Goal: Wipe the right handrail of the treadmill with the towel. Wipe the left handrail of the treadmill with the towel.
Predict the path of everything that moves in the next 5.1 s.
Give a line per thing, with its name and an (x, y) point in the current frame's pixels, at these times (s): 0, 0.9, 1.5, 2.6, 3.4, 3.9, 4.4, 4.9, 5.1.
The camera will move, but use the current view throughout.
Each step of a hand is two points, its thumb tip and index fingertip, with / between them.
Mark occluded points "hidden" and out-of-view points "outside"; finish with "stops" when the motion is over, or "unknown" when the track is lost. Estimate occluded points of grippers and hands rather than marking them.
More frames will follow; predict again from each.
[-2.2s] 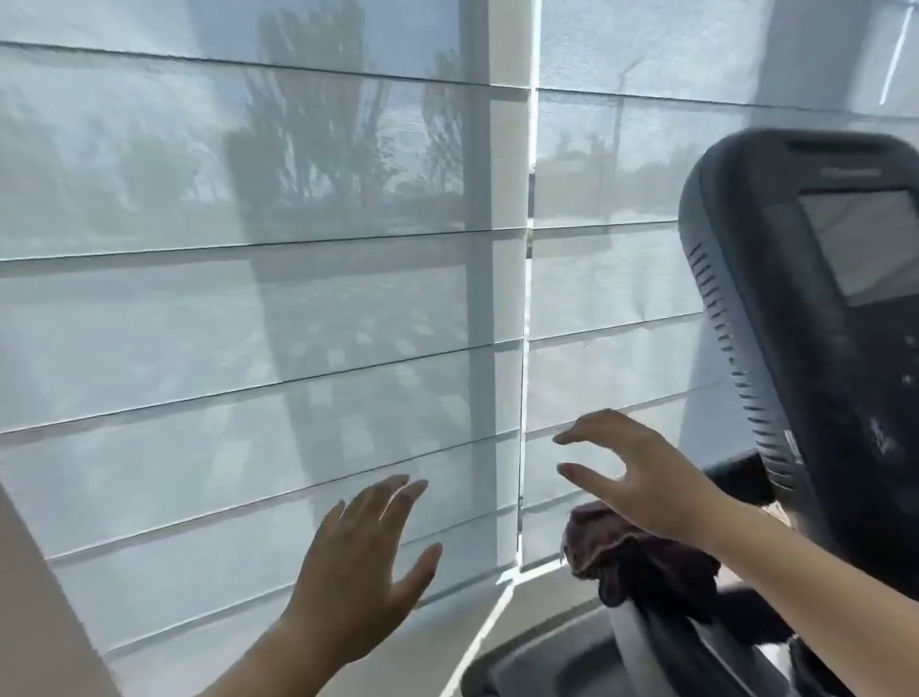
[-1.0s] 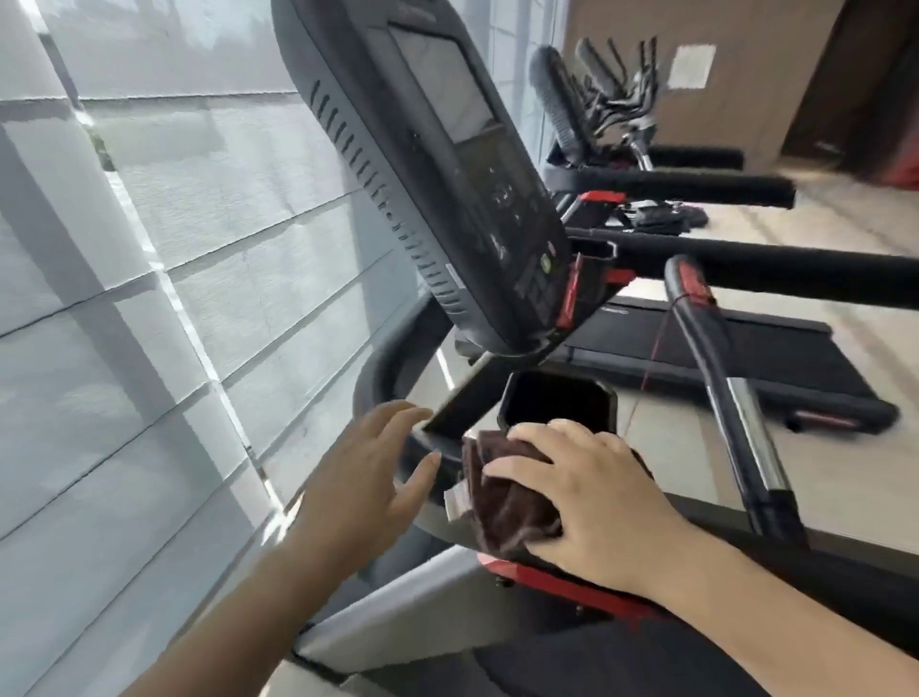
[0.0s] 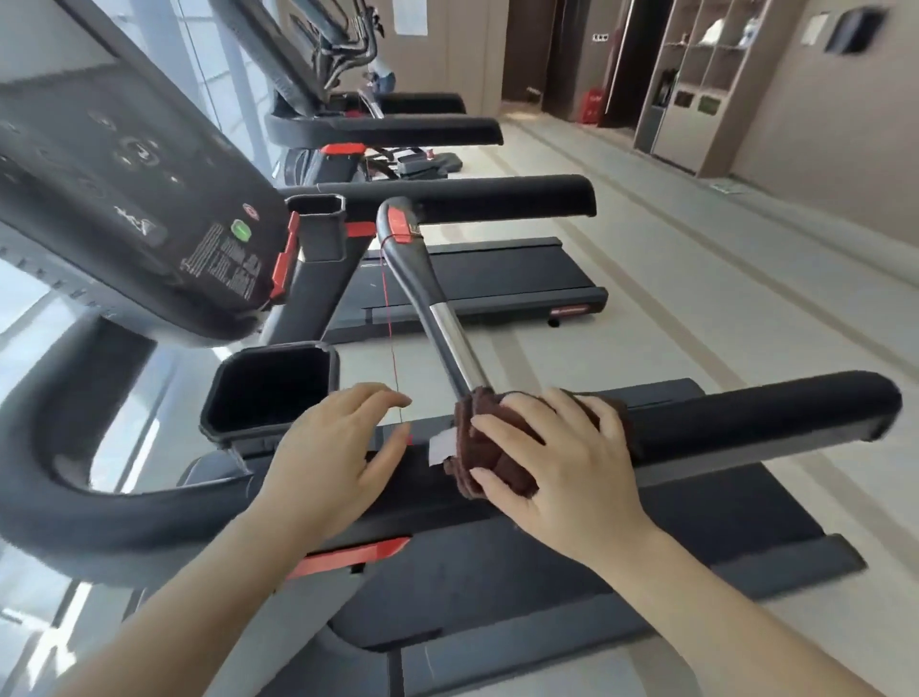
brown towel: (517, 446) (762, 404) (743, 419) (858, 386) (882, 380) (842, 334) (861, 206) (792, 359) (759, 381)
left hand: (402, 428)/(408, 406) (664, 397)/(644, 407) (650, 398)/(637, 409) (767, 382)/(728, 396) (759, 378)/(728, 395) (751, 380)/(731, 394) (821, 377)/(794, 387) (803, 381)/(784, 404) (804, 378)/(788, 402)
right hand: (482, 460)/(487, 420) (756, 408)/(756, 366) (717, 418)/(730, 378) (871, 388)/(841, 351) (902, 398)/(834, 361) (818, 339)/(788, 317) (838, 231)/(824, 212) (784, 391)/(758, 397) (781, 403)/(742, 418)

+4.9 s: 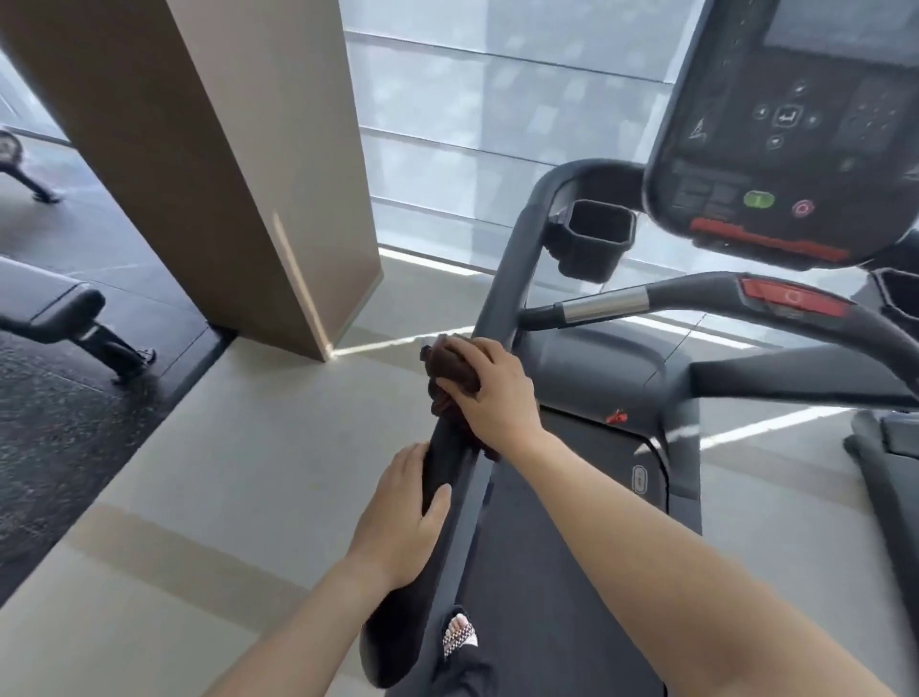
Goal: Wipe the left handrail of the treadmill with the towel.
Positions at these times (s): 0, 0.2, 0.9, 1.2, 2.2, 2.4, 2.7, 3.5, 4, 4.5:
brown towel: (454, 381) (459, 380) (488, 300) (506, 266) (567, 200) (561, 200) (558, 205) (616, 210) (620, 224) (602, 193)
left hand: (446, 481)/(441, 441) (447, 483)/(440, 436) (487, 393)/(459, 356) (509, 317)/(491, 293) (542, 228)/(525, 206) stops
right hand: (442, 374)/(447, 336) (440, 391)/(448, 361) (471, 300)/(479, 276) (500, 255)/(497, 238) (556, 207)/(557, 188) (547, 206)/(553, 187) (554, 207)/(550, 195) (602, 215)/(605, 203) (602, 229)/(610, 215) (595, 185)/(594, 171)

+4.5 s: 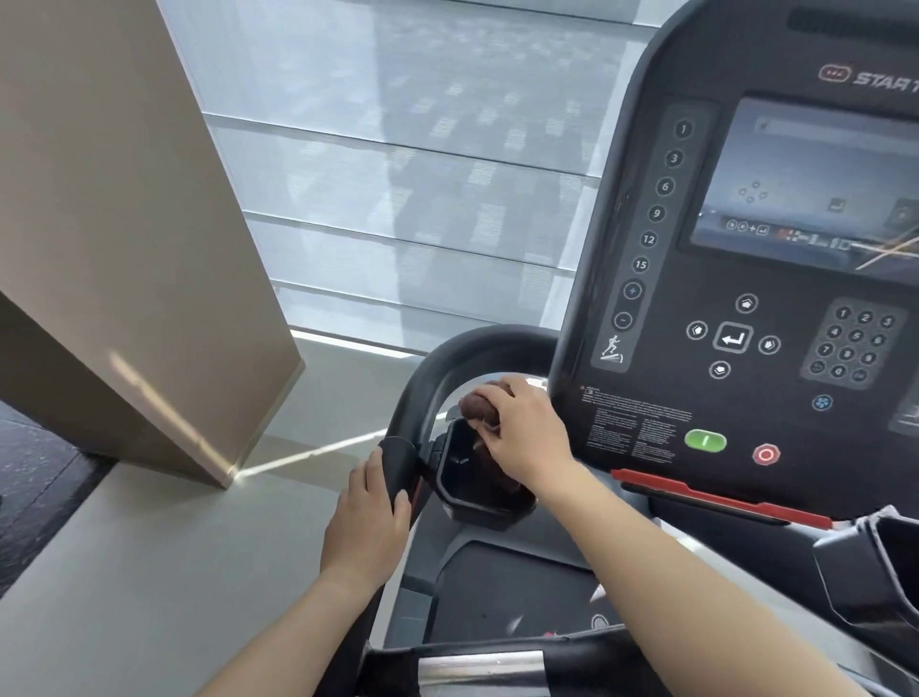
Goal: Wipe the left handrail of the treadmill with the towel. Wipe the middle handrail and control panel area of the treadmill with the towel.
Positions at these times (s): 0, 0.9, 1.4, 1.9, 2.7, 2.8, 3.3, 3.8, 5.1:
brown towel: (488, 428) (516, 520) (523, 517) (461, 417) (489, 497) (502, 507) (565, 657) (536, 669) outside
left hand: (400, 490)/(379, 446) (400, 490)/(377, 447) (401, 486)/(381, 444) (408, 438)/(401, 404) (406, 441)/(398, 410) (405, 452)/(397, 419) (389, 556)/(367, 507) outside/(319, 647) outside/(346, 637)
right hand: (477, 419)/(477, 391) (507, 536)/(494, 501) (517, 521)/(496, 477) (458, 423)/(450, 397) (479, 495)/(469, 461) (487, 506)/(477, 470) (535, 648)/(518, 578) (543, 696)/(527, 637) outside/(422, 651)

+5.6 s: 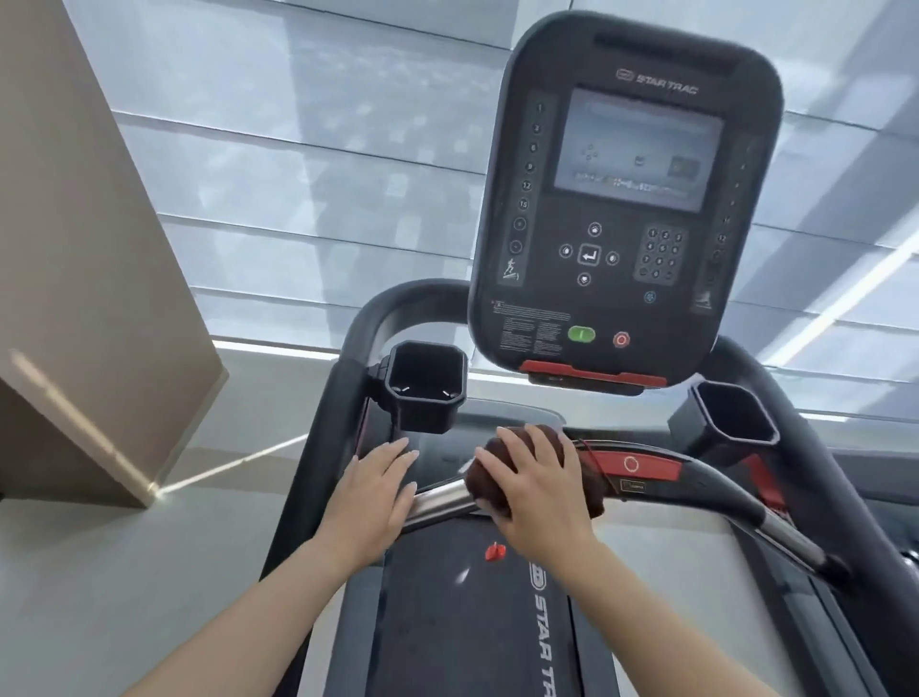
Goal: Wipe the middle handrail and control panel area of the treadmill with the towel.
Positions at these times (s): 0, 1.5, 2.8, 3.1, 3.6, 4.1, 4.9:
brown towel: (524, 474) (601, 465) (694, 480) (715, 493) (751, 517) (743, 514) (804, 552)
left hand: (413, 479)/(414, 446) (521, 447)/(525, 447) (628, 425)/(616, 448) (630, 428)/(612, 461) (628, 429)/(604, 458) (624, 433)/(604, 458) (711, 457)/(698, 478)
right hand: (479, 502)/(481, 457) (607, 440)/(615, 417) (691, 450)/(683, 430) (708, 505)/(707, 462) (747, 506)/(742, 478) (745, 501)/(738, 474) (809, 539)/(801, 516)

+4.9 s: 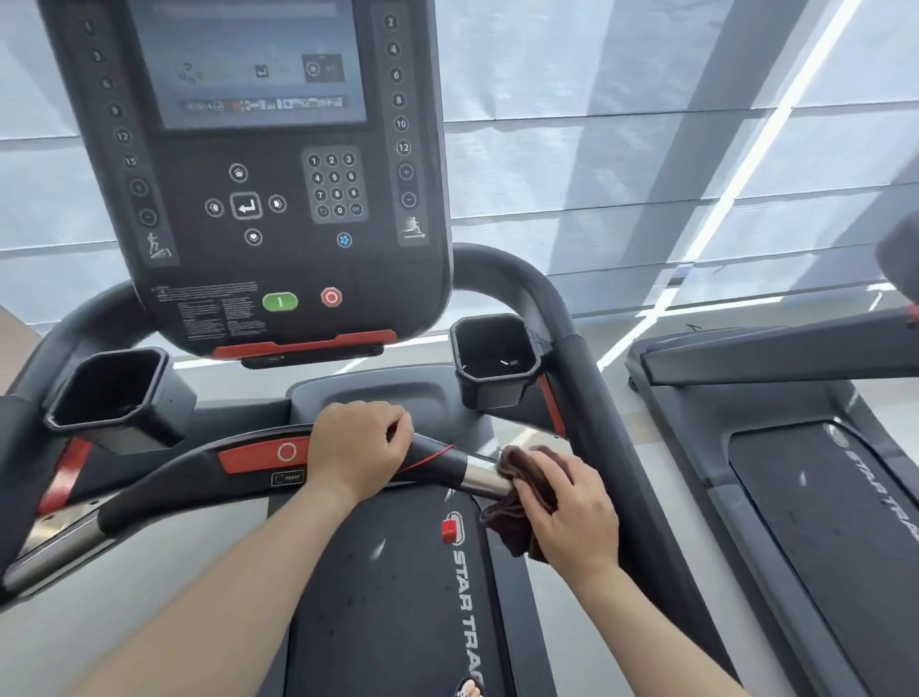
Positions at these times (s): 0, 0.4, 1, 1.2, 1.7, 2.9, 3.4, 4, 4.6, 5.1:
brown towel: (523, 496) (488, 491) (477, 356) (447, 327) (442, 346) (495, 303) (501, 307) (463, 345) (436, 356) (445, 375)
left hand: (399, 417)/(382, 446) (399, 418)/(386, 443) (399, 345)/(405, 346) (398, 337)/(404, 331) (396, 361)/(404, 357) (414, 292)/(439, 261) (414, 291)/(439, 260) (406, 324)/(426, 290) (375, 343)/(378, 292) (383, 353)/(388, 299)
right hand: (523, 482)/(528, 454) (486, 478)/(490, 444) (479, 334)/(485, 307) (443, 311)/(451, 289) (439, 332)/(448, 313) (490, 295)/(499, 281) (494, 315)/(503, 295) (455, 347)/(462, 326) (426, 379)/(437, 348) (440, 390)/(445, 359)

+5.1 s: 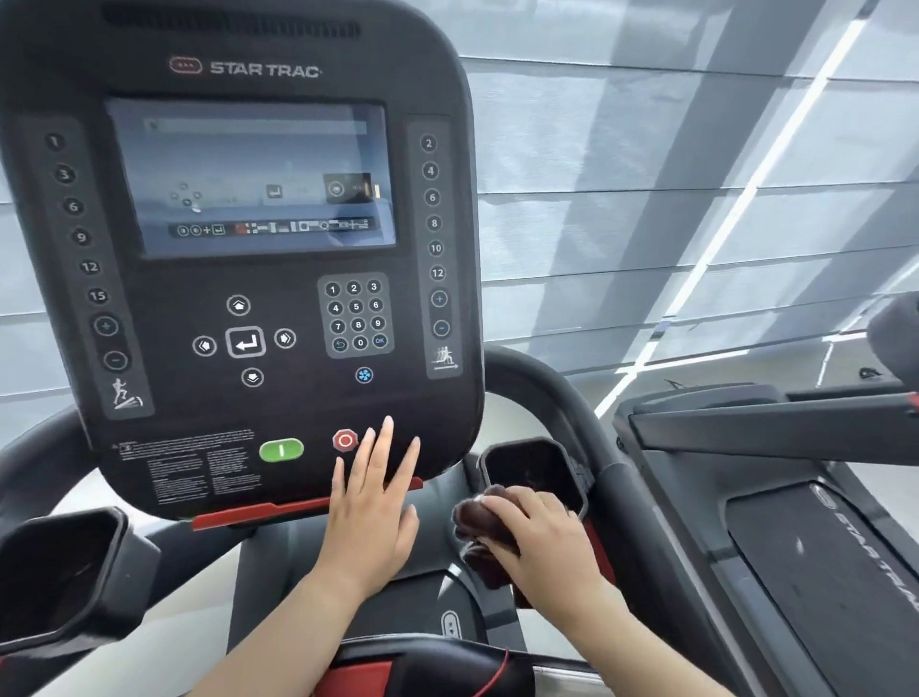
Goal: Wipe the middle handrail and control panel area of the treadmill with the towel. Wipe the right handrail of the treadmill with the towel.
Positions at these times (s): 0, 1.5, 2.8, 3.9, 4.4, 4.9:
brown towel: (485, 532) (538, 530) outside outside (701, 653) (716, 661)
left hand: (407, 505)/(414, 437) (432, 502)/(443, 433) (607, 644)/(571, 655) outside/(585, 663) outside/(575, 662) outside/(582, 676)
right hand: (480, 552)/(483, 511) (530, 516)/(529, 483) outside/(775, 682) outside (699, 639)/(715, 595) (717, 644)/(725, 596)

